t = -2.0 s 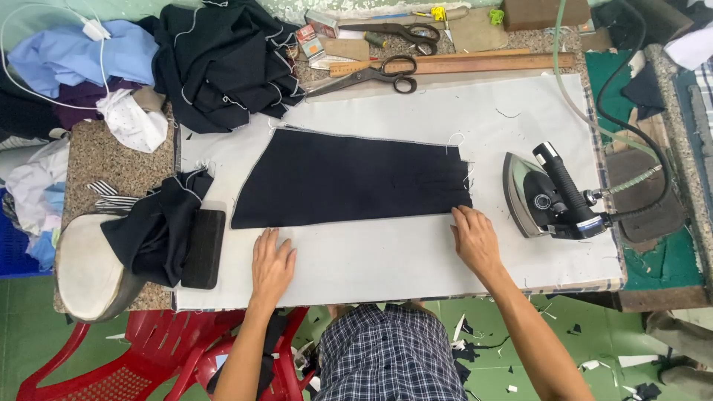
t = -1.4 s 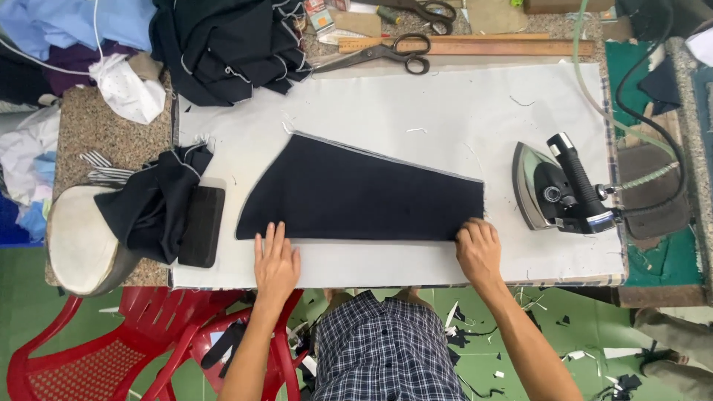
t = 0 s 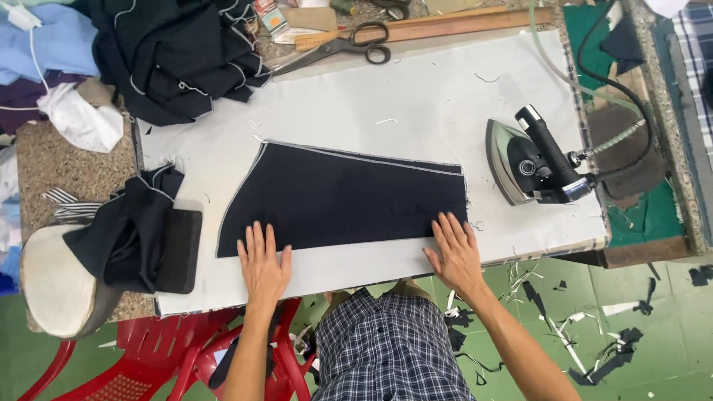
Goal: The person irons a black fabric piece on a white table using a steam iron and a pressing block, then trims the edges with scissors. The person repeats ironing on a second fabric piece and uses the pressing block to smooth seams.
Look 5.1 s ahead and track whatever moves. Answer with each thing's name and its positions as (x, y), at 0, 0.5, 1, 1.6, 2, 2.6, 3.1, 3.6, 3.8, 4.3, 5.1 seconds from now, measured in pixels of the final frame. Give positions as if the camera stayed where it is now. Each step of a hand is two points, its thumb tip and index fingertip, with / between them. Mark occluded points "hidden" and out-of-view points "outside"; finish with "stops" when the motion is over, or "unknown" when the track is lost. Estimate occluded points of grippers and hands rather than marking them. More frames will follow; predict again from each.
steam iron with black handle: (533, 163) (533, 163) (533, 163) (528, 163) (423, 161) (263, 134) (278, 139) (393, 150) (431, 150) (450, 158) (449, 161)
left hand: (288, 247)/(270, 226) (287, 216)/(266, 199) (355, 227)/(336, 202) (330, 206)/(311, 200) (264, 230)/(248, 235) (270, 185)/(246, 171) (270, 186)/(246, 172) (280, 187)/(252, 173) (280, 188)/(253, 171) (276, 188)/(252, 172) (203, 243)/(170, 230)
right hand: (423, 248)/(431, 222) (417, 206)/(426, 184) (538, 200)/(552, 167) (524, 137)/(529, 141) (418, 146)/(428, 125) (249, 138)/(264, 121) (255, 138)/(274, 124) (371, 153)/(384, 142) (407, 155)/(419, 142) (417, 163)/(435, 146) (433, 154)/(440, 148)

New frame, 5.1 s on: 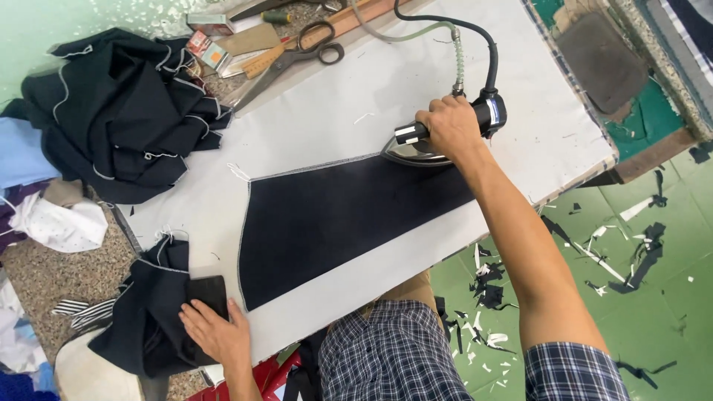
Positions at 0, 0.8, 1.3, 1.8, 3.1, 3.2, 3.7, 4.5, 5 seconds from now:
steam iron with black handle: (440, 136) (467, 107) (487, 86) (484, 55) (483, 47) stops
dark rectangular pressing block: (208, 315) (315, 230) (418, 157) (358, 119) (353, 112) (353, 112) (353, 112) (353, 112) (372, 116)
left hand: (229, 302)/(192, 302) (331, 239)/(309, 221) (435, 170)/(436, 142) (379, 128)/(372, 99) (310, 218)/(299, 216) (303, 219)/(291, 218) (326, 200)/(309, 196) (344, 165)/(327, 154) (385, 141)/(359, 121)
right hand: (422, 134)/(427, 126) (457, 99)/(459, 96) (476, 70)/(473, 62) (471, 41)/(473, 28) (419, 182)/(423, 170) (416, 183)/(420, 166) (411, 172)/(417, 156) (445, 150)/(453, 134) (522, 67)/(524, 20)

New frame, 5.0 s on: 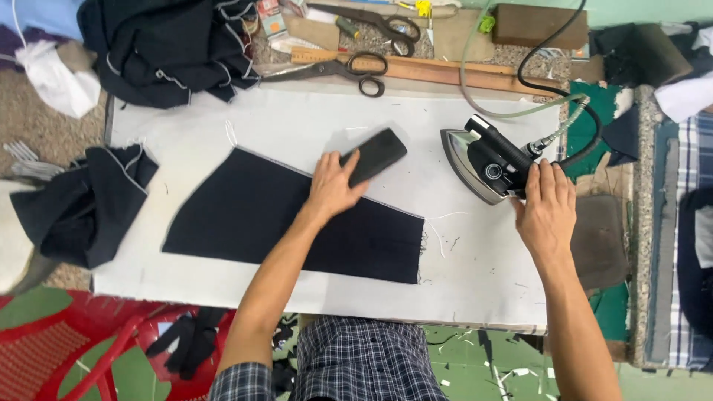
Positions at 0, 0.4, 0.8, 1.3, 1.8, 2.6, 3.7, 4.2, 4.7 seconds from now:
flat black tapered fabric piece: (284, 219) (284, 219) (284, 219) (284, 219) (284, 219) (272, 200) (248, 208) (267, 215) (267, 215)
steam iron with black handle: (492, 165) (489, 159) (491, 192) (410, 191) (259, 248) (283, 242) (274, 246) (277, 247) (192, 243)
dark rectangular pressing block: (370, 157) (410, 238) stops
left hand: (367, 185)/(357, 154) (414, 263)/(400, 234) (372, 259)/(357, 227) (244, 230)/(230, 210) (174, 233)/(157, 215) (208, 245)/(208, 246) (185, 250)/(166, 241) (191, 257)/(165, 247) (175, 277)/(150, 272)
right hand: (513, 201)/(533, 166) (480, 141)/(490, 119) (484, 166)/(497, 161) (397, 176)/(410, 151) (236, 261)/(241, 233) (264, 242)/(281, 218) (251, 243)/(268, 224) (254, 246)/(270, 224) (157, 259)/(172, 230)

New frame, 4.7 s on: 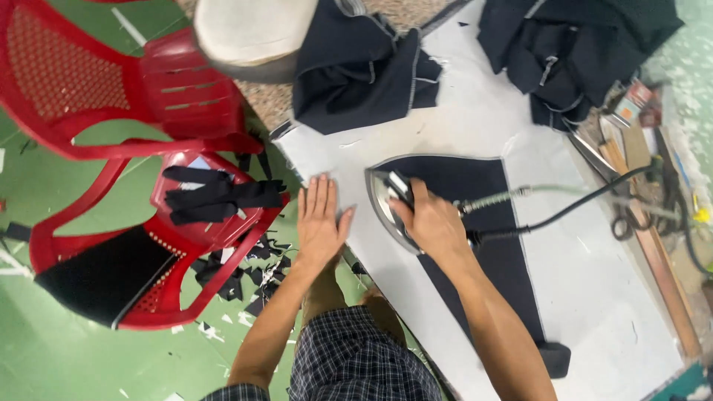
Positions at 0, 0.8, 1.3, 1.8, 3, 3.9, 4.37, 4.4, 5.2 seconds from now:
steam iron with black handle: (414, 214) (418, 239) (400, 217) (377, 187) (461, 187) (442, 278) (458, 320) (458, 321) (471, 355)
dark rectangular pressing block: (540, 361) (537, 361) (475, 284) (421, 247) (384, 233) (353, 148) stops
left hand: (353, 209)/(335, 182) (541, 389)/(537, 364) (467, 308)/(470, 292) (421, 267)/(426, 248) (394, 253)/(402, 229) (510, 390)/(507, 363) (530, 400)/(514, 362) (530, 400)/(514, 361) (530, 390)/(519, 361)
right hand: (390, 204)/(411, 186) (402, 221)/(412, 199) (379, 200)/(398, 190) (351, 173)/(370, 160) (446, 164)/(468, 161) (418, 272)/(432, 255) (436, 314)/(453, 296) (436, 314)/(453, 296) (455, 344)/(469, 324)

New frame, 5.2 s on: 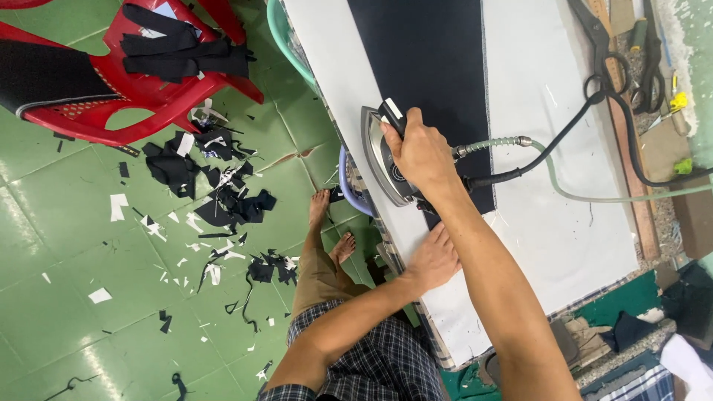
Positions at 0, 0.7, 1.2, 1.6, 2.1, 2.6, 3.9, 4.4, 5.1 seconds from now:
steam iron with black handle: (401, 156) (431, 216) (437, 227) (436, 206) (431, 195) (427, 198) (425, 214) (409, 135) (422, 117)
left hand: (466, 263)/(461, 238) (347, 288)/(346, 282) (283, 192)/(289, 189) (301, 64)/(308, 55) outside outside outside stops
right hand: (384, 126)/(406, 124) (420, 193)/(441, 196) (427, 205)/(448, 211) (422, 184)/(441, 188) (417, 179)/(437, 177) (413, 185)/(435, 179) (417, 216)/(430, 209) (390, 122)/(403, 112) (401, 83)/(415, 86)

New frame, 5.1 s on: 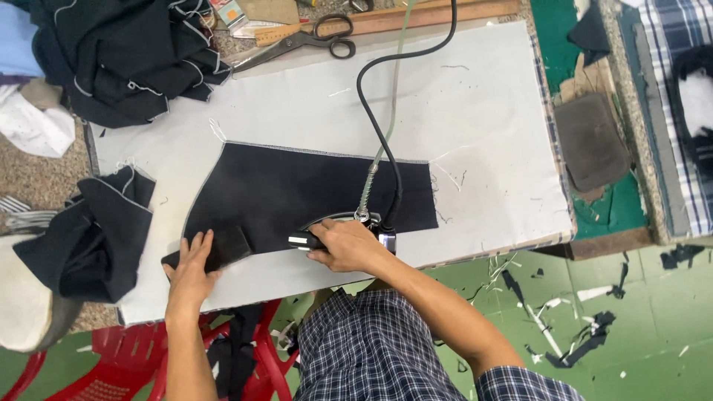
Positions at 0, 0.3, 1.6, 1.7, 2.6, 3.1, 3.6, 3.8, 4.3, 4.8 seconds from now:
steam iron with black handle: (340, 237) (338, 232) (328, 250) (330, 248) (334, 252) (373, 247) (431, 240) (449, 237) (502, 158) (493, 140)
dark rectangular pressing block: (207, 255) (205, 256) (204, 254) (204, 255) (194, 270) (194, 270) (205, 251) (263, 241) (408, 225) (406, 224)
right hand: (311, 256)/(314, 235) (312, 253)/(311, 230) (304, 251)/(308, 226) (309, 251)/(314, 225) (306, 256)/(322, 232) (350, 250)/(363, 230) (410, 243)/(422, 227) (427, 242)/(438, 227) (485, 135)/(505, 125) (476, 116)/(495, 111)

